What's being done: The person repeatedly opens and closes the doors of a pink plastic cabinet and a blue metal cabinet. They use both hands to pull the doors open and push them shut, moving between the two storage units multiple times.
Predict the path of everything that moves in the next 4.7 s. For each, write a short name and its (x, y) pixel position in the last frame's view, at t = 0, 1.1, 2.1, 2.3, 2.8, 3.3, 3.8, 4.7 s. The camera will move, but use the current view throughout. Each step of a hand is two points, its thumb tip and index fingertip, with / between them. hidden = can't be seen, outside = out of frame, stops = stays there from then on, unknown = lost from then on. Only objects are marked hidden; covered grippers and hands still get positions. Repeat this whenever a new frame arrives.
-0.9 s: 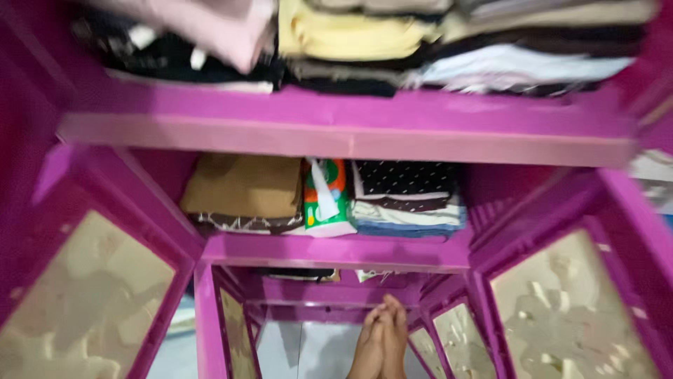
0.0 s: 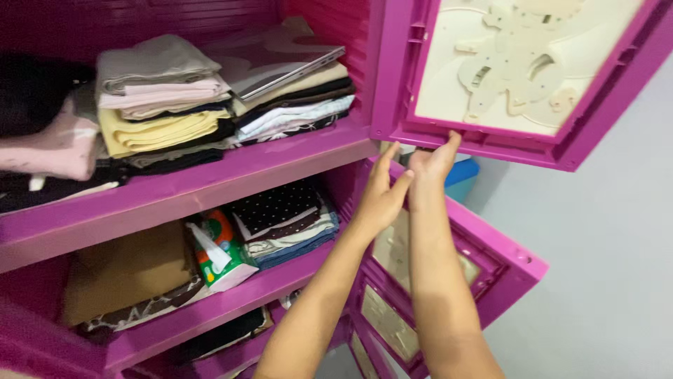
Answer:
pink cabinet door with blue cartoon figure: (515, 58) (297, 92) (252, 85) (280, 108) stops
pink cabinet door with orange-booted cartoon figure: hidden outside outside outside outside (13, 178) (17, 144) (139, 178)
left hand: (409, 174)/(394, 142) (226, 205)/(198, 174) (244, 318)/(198, 286) outside outside (201, 259)/(163, 225) (219, 221)/(195, 189) (480, 226)/(480, 191)
right hand: (454, 132)/(449, 122) (264, 220)/(269, 194) (180, 239)/(192, 196) outside/(14, 349) outside (200, 236)/(207, 191) (218, 220)/(213, 187) (478, 220)/(506, 200)

